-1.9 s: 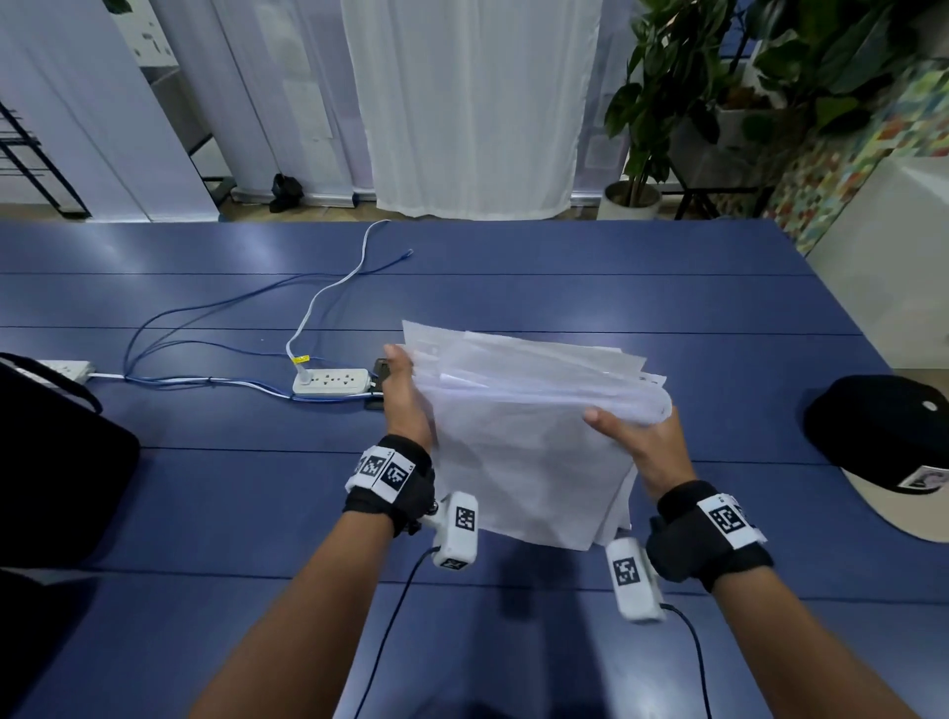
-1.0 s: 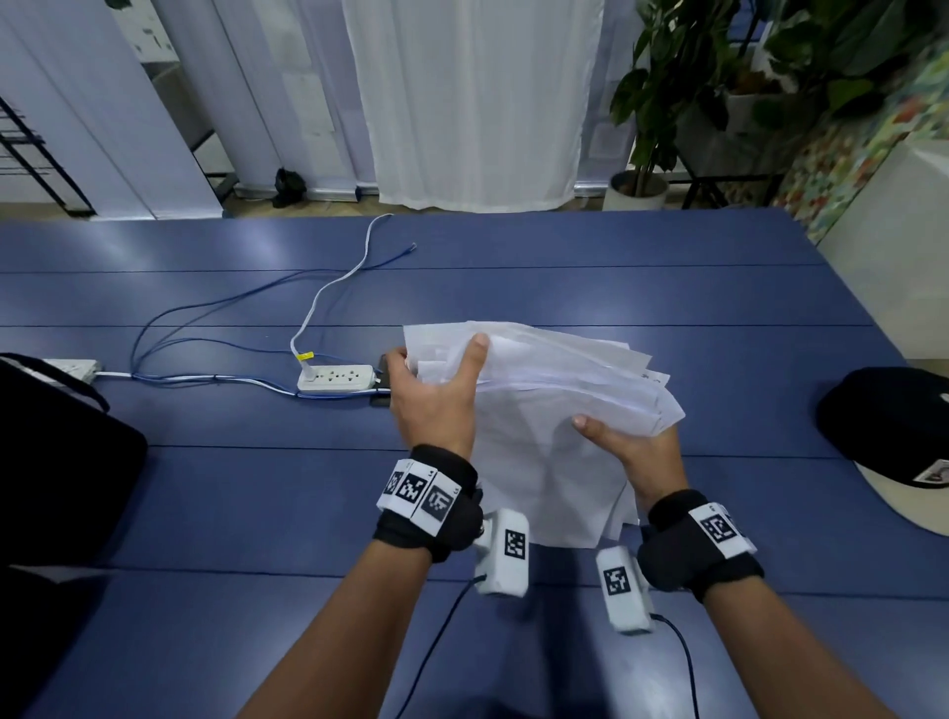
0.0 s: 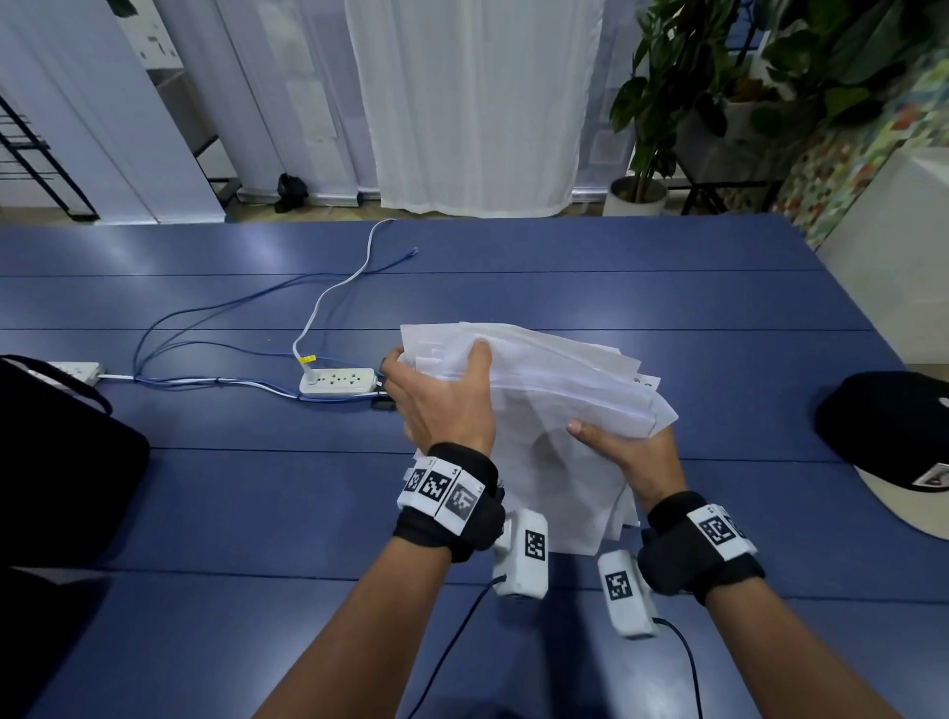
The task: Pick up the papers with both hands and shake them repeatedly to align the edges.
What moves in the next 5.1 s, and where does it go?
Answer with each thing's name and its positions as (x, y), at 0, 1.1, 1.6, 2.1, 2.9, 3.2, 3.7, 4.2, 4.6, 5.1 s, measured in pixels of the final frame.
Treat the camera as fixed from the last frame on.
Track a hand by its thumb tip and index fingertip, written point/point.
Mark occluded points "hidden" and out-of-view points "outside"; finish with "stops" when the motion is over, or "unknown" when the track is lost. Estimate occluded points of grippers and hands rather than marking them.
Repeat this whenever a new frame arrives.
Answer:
left hand: (486, 335)/(412, 346) (478, 332)/(443, 356) (497, 322)/(442, 344) (497, 325)/(447, 346) (487, 324)/(460, 356) (469, 338)/(444, 367) (470, 348)/(436, 363) (462, 347)/(430, 360) (425, 347)/(432, 370) (479, 395)/(451, 354)
right hand: (572, 431)/(589, 389) (619, 376)/(603, 387) (644, 358)/(600, 379) (622, 357)/(601, 380) (605, 352)/(596, 361) (602, 356)/(595, 372) (581, 369)/(590, 367) (587, 379)/(589, 373) (559, 442)/(583, 392) (589, 416)/(602, 397)

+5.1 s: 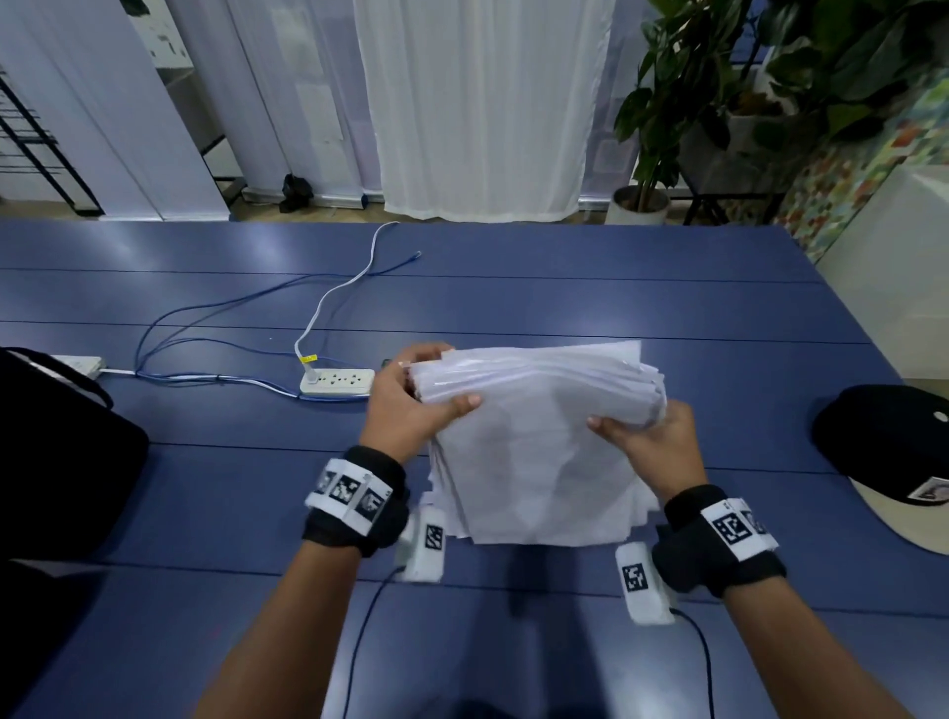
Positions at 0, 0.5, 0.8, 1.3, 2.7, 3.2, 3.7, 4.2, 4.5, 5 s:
stack of white papers: (538, 439) (515, 455) (495, 446) (507, 459) (476, 495) (486, 438) (499, 436) (508, 435) (509, 444) (497, 493)
left hand: (480, 399)/(453, 357) (438, 423)/(427, 409) (380, 442)/(377, 403) (403, 477)/(394, 463) (394, 507)/(382, 476) (412, 469)/(401, 444) (404, 472)/(392, 441) (415, 471)/(407, 439) (407, 470)/(404, 438) (398, 505)/(397, 479)
right hand: (588, 423)/(601, 404) (557, 428)/(574, 360) (609, 453)/(616, 413) (595, 471)/(608, 447) (580, 470)/(574, 459) (564, 449)/(587, 439) (626, 434)/(623, 443) (622, 466)/(628, 455) (622, 461)/(627, 435) (596, 495)/(599, 448)

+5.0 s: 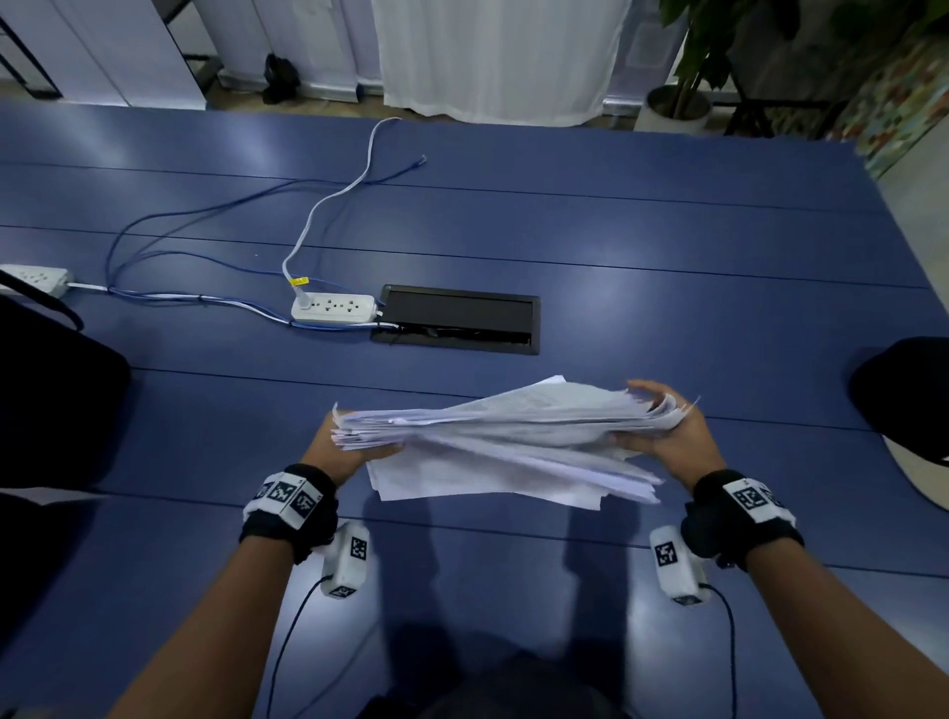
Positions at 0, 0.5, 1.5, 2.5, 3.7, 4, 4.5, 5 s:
stack of white papers: (509, 442) (504, 405) (521, 379) (521, 377) (544, 346) (548, 363) (557, 351) (565, 352)
left hand: (401, 450)/(400, 424) (385, 398)/(375, 355) (425, 368)/(404, 359) (404, 313)/(391, 334) (480, 379)/(471, 342) (491, 377)/(474, 337) (485, 360)/(441, 321) (505, 364)/(488, 318)
right hand: (616, 447)/(625, 398) (712, 424)/(658, 362) (596, 427)/(614, 392) (596, 418)/(617, 383) (591, 382)/(611, 340) (588, 384)/(611, 349) (594, 376)/(614, 352) (598, 376)/(622, 331)

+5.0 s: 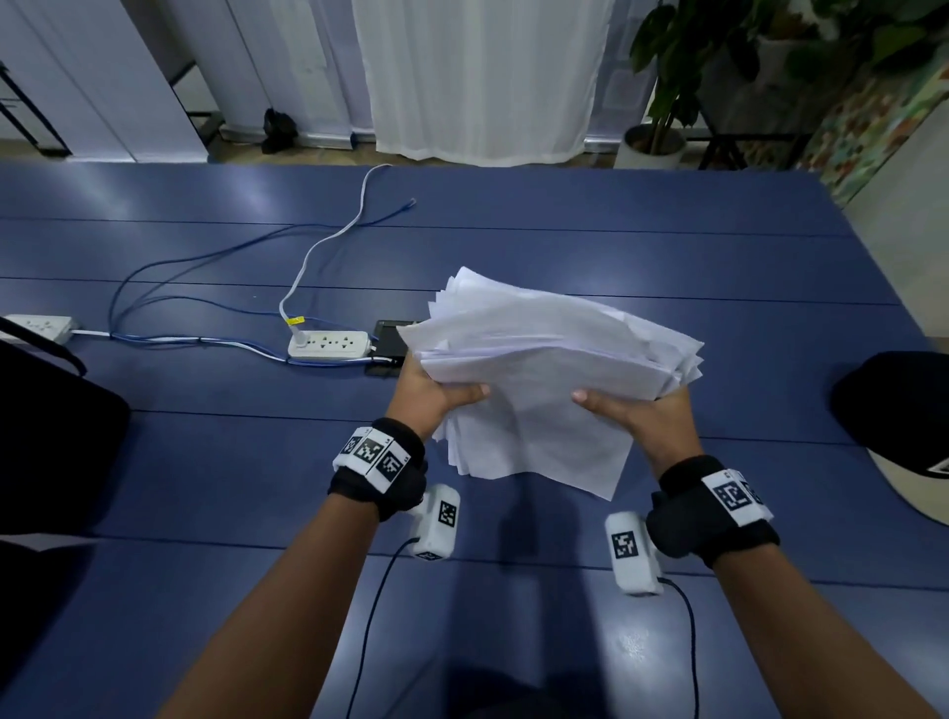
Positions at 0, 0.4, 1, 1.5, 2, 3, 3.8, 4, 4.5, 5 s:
stack of white papers: (546, 379) (547, 378) (559, 375) (567, 370) (568, 367) (557, 370) stops
left hand: (490, 393)/(473, 350) (464, 320)/(444, 314) (477, 307)/(464, 308) (506, 339)/(488, 324) (519, 350)/(493, 343) (491, 318)/(476, 335) (492, 290)/(480, 334) (474, 295)/(464, 336) (462, 306)/(455, 325) (485, 298)/(475, 340)
right hand: (577, 401)/(598, 357) (636, 332)/(623, 327) (641, 327)/(640, 326) (657, 295)/(637, 322) (641, 283)/(645, 314) (629, 302)/(654, 312) (651, 307)/(649, 325) (636, 306)/(647, 325) (607, 322)/(640, 319) (627, 309)/(635, 326)

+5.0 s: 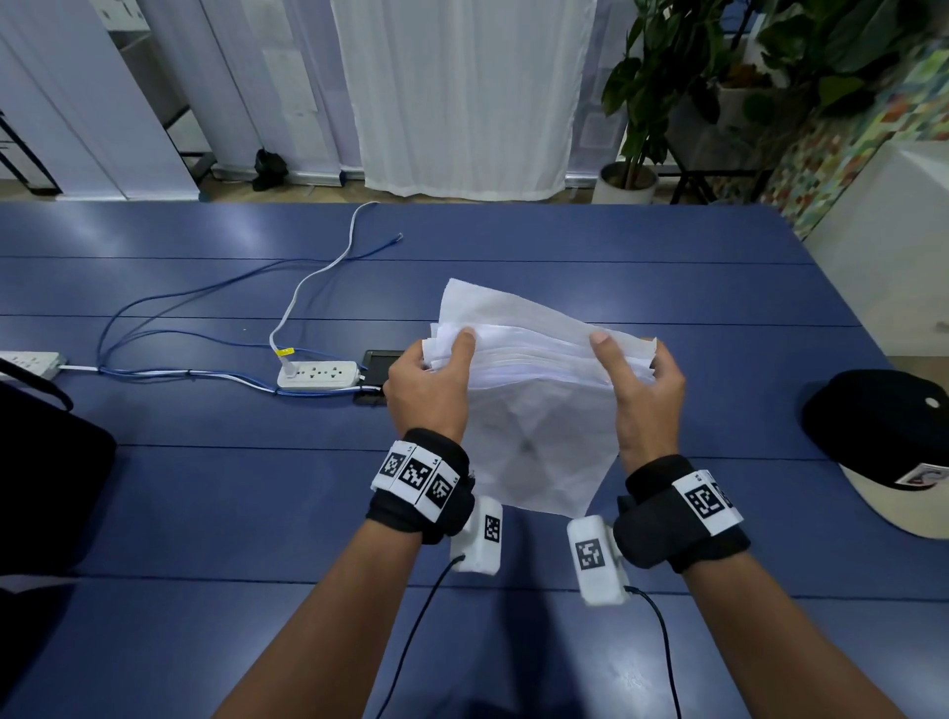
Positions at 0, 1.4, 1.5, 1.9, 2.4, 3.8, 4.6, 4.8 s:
stack of white papers: (538, 393) (519, 403) (518, 394) (529, 374) (530, 408) (489, 426) (509, 459) (514, 474)
left hand: (467, 328)/(459, 367) (452, 427)/(452, 378) (450, 408)/(442, 359) (463, 400)/(438, 361) (477, 420)/(435, 367) (417, 417)/(403, 396) (432, 478)/(425, 456) (430, 458)/(416, 440)
right hand: (597, 335)/(607, 351) (554, 417)/(567, 386) (555, 414)/(569, 382) (571, 407)/(590, 372) (568, 416)/(588, 384) (597, 437)/(638, 414) (582, 489)/(592, 474) (612, 464)/(625, 476)

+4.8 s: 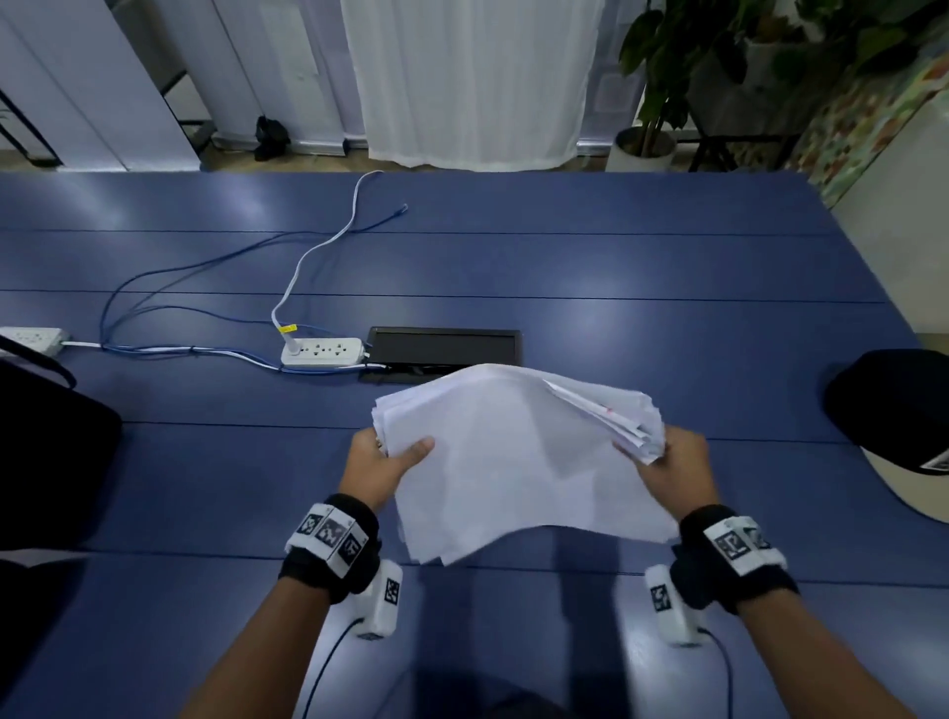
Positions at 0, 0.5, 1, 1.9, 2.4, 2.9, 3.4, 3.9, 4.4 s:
stack of white papers: (522, 457) (541, 427) (499, 387) (533, 418) (534, 419) (536, 422) (536, 423) (531, 419) (528, 418)
left hand: (436, 440)/(421, 421) (490, 369)/(487, 358) (404, 364)/(388, 331) (444, 441)/(426, 408) (439, 402)/(434, 404) (433, 384)/(427, 395) (443, 389)/(427, 399) (452, 395)/(429, 401) (446, 392)/(432, 391)
right hand: (624, 446)/(639, 460) (576, 370)/(599, 330) (589, 427)/(599, 413) (616, 432)/(638, 407) (603, 440)/(625, 416) (648, 401)/(651, 405) (637, 383)/(666, 392) (608, 395)/(661, 390) (652, 401)/(654, 393)

